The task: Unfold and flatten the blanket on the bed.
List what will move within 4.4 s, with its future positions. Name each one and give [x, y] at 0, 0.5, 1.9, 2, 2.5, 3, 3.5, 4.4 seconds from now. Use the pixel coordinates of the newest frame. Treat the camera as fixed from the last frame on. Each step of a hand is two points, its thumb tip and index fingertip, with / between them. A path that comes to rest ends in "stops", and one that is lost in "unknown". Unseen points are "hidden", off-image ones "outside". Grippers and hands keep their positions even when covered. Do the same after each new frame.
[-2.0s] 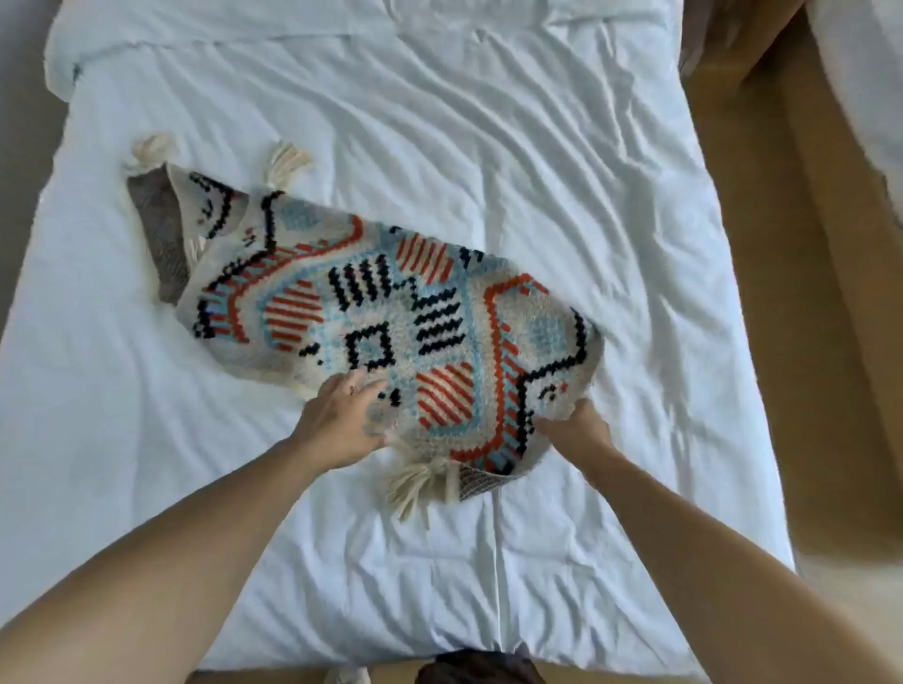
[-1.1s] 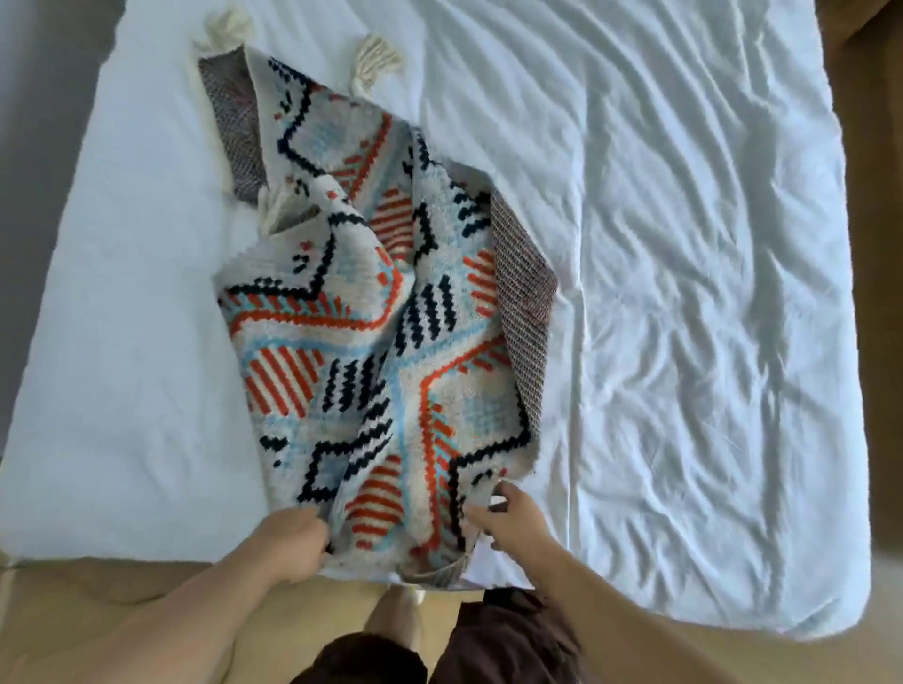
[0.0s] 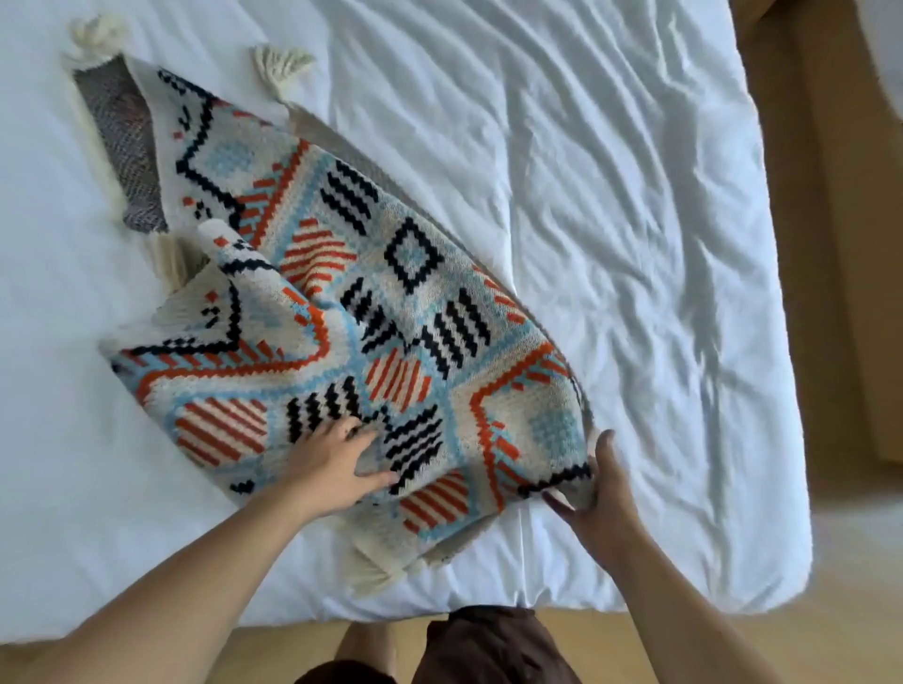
patterned knit blanket with tassels: [360, 322] [361, 317] [472, 322] [478, 321] [491, 301] [524, 298] [491, 301] [189, 308]
left hand: [405, 471]/[376, 424] [345, 399]/[334, 420] [364, 387]/[356, 346] [390, 375]/[368, 339] [397, 252]/[380, 253] [317, 378]/[292, 379] [251, 394]/[249, 399] [49, 537]/[26, 503]
right hand: [595, 435]/[555, 444] [563, 406]/[561, 410] [674, 355]/[718, 371] [669, 309]/[732, 303] [697, 153]/[689, 152] [650, 373]/[661, 409] [426, 516]/[429, 527] [234, 476]/[260, 431]

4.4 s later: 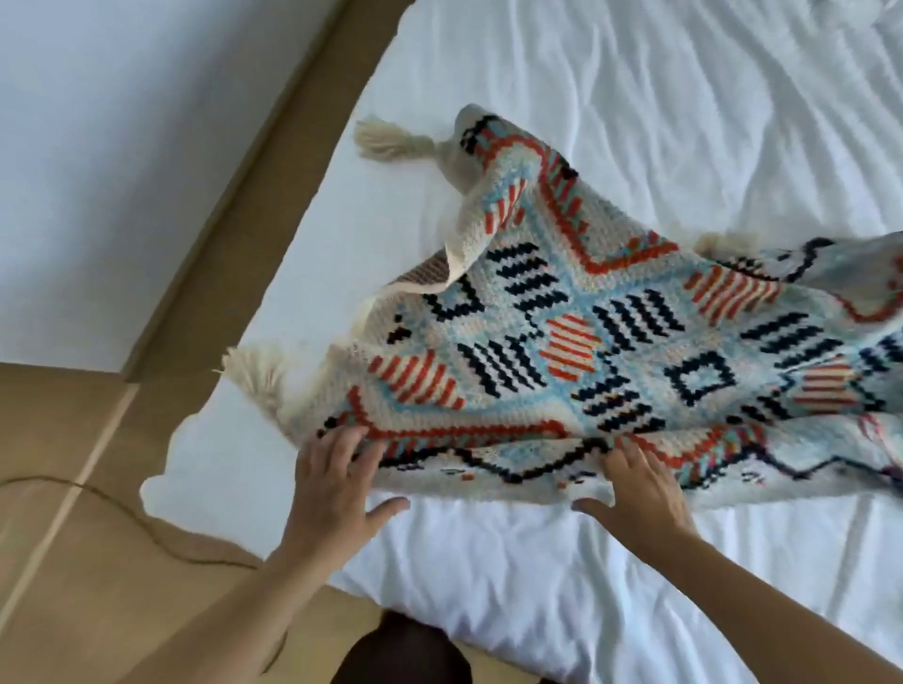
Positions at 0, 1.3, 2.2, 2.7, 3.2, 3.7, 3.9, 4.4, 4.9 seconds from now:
patterned knit blanket with tassels: [663, 360] [759, 459] [828, 497] [777, 430] [834, 421] [815, 463] [799, 480] [840, 483] [789, 442]
left hand: [400, 500]/[372, 450] [722, 595]/[736, 583] outside/[900, 536] [832, 466]/[825, 411] outside/[895, 392] outside/[818, 638] outside outside [846, 393]/[829, 344]
right hand: [576, 515]/[610, 480] outside outside outside/[900, 405] outside outside outside outside outside

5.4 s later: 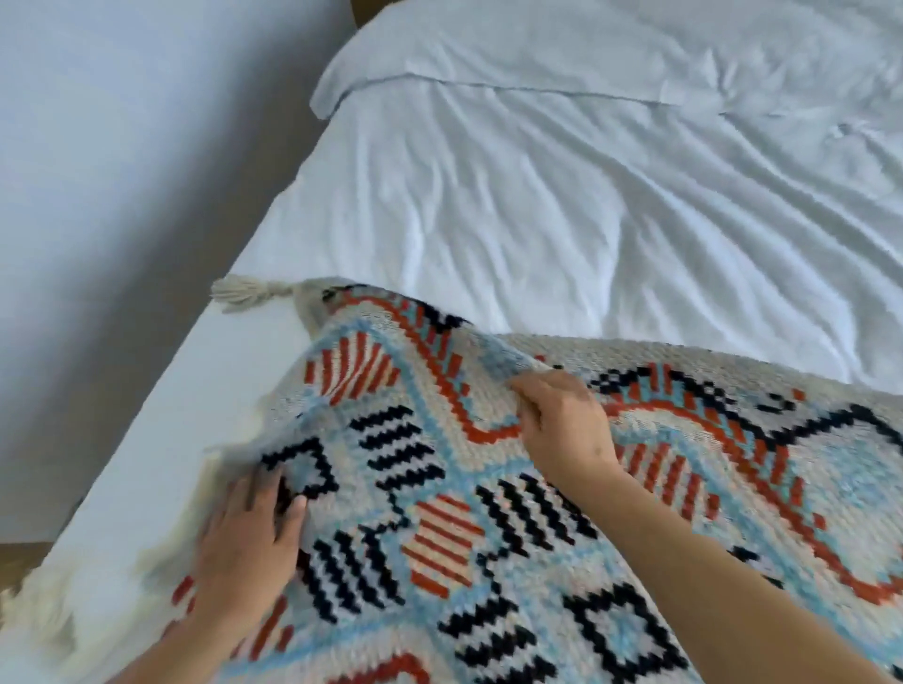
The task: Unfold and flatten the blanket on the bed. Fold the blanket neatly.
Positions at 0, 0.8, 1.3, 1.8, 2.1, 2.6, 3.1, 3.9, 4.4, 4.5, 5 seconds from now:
patterned knit blanket with tassels: [593, 578] [414, 457] [369, 486] [302, 547] [320, 579] [256, 594] [356, 677] outside outside outside outside
left hand: [300, 493]/[274, 469] [240, 317]/[255, 330] [186, 559]/[154, 559] [150, 566]/[125, 591] outside [60, 656]/outside [226, 570]/[207, 575] unknown
right hand: [526, 400]/[511, 384] [434, 251]/[454, 222] [329, 277]/[337, 276] [231, 319]/[256, 303] [172, 545]/[206, 507] [200, 358]/[255, 317] [363, 261]/[368, 262] outside outside outside outside

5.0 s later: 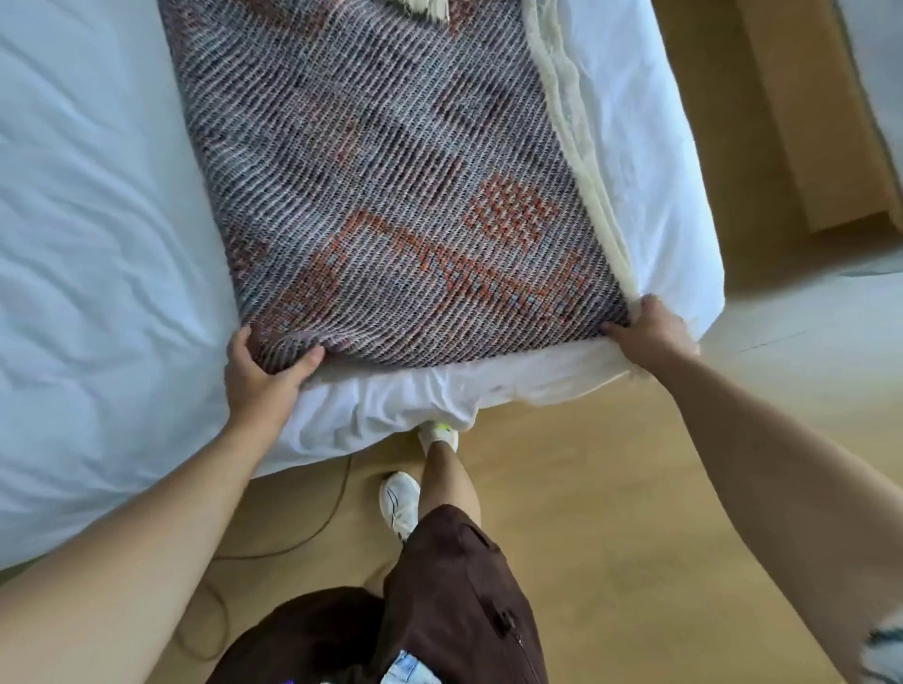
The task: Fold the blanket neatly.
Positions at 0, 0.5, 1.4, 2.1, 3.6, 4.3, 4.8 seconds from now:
patterned knit blanket with tassels: [409, 162] [382, 165] [384, 110] [390, 127] outside [370, 24] [361, 243]
left hand: [325, 348]/[258, 327] [277, 403]/[238, 381] [362, 18]/outside [296, 188]/[262, 166] outside [216, 114]/[208, 144] [207, 359]/[187, 360]
right hand: [600, 328]/[629, 328] [631, 368]/[661, 366] outside [535, 160]/[565, 163] outside [532, 112]/[538, 120] [520, 339]/[570, 319]

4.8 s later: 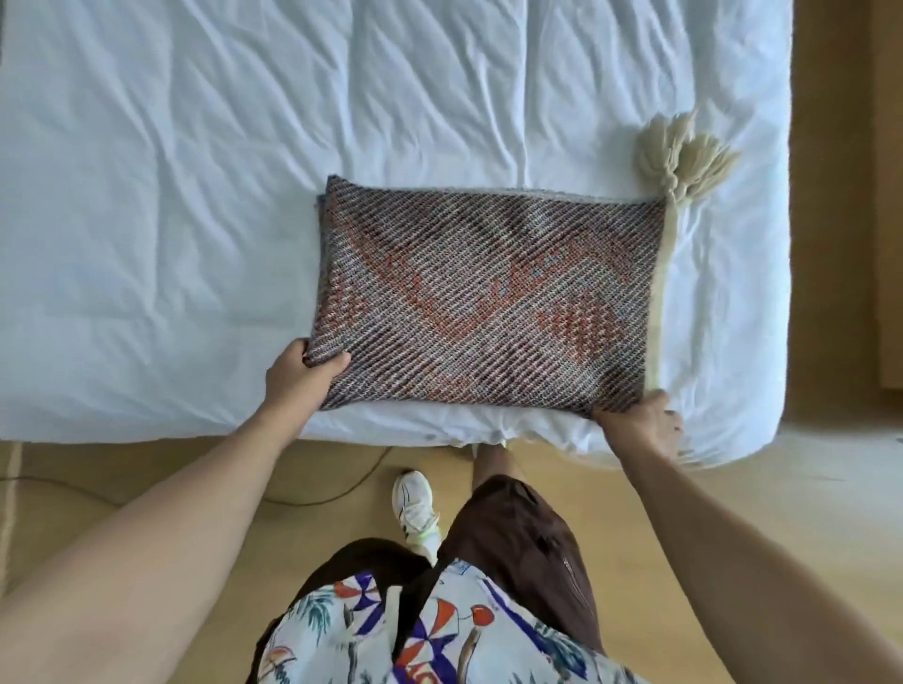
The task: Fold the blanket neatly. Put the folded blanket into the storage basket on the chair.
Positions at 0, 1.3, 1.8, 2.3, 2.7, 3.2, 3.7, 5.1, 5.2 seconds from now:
patterned knit blanket with tassels: [487, 299] [599, 299] [572, 231] [506, 249] [506, 254] [601, 160] hidden hidden hidden
left hand: [349, 354]/[330, 347] [639, 236]/[618, 188] [525, 166]/[482, 162] [506, 255]/[485, 215] [439, 245]/[383, 254] [506, 113]/[498, 97] unknown
right hand: [587, 414]/[633, 411] [617, 400]/[595, 433] [656, 246]/[664, 255] [513, 259]/[525, 221] [581, 230]/[613, 248] [736, 161]/[752, 155] unknown

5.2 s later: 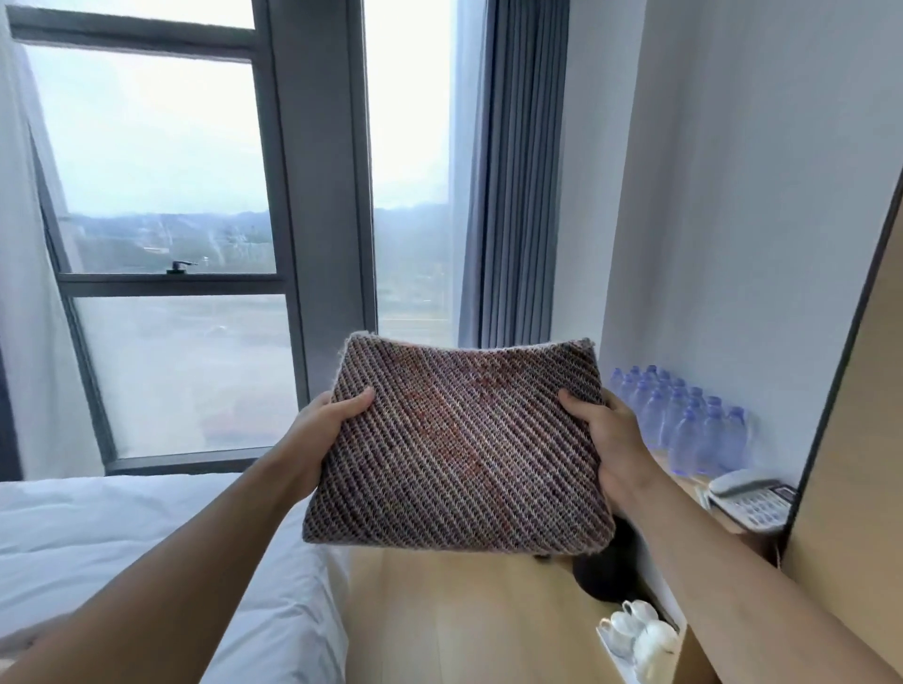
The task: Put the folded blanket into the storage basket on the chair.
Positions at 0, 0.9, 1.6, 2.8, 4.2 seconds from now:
patterned knit blanket with tassels: [463, 446] [438, 390] [463, 386] [436, 437] [415, 364]
left hand: [374, 396]/[377, 402] [403, 380]/[405, 368] [434, 378]/[433, 372] [429, 416]/[421, 412] [331, 352]/[314, 349]
right hand: [553, 395]/[560, 386] [476, 366]/[477, 372] [482, 358]/[487, 365] [444, 418]/[450, 414] [351, 350]/[344, 344]

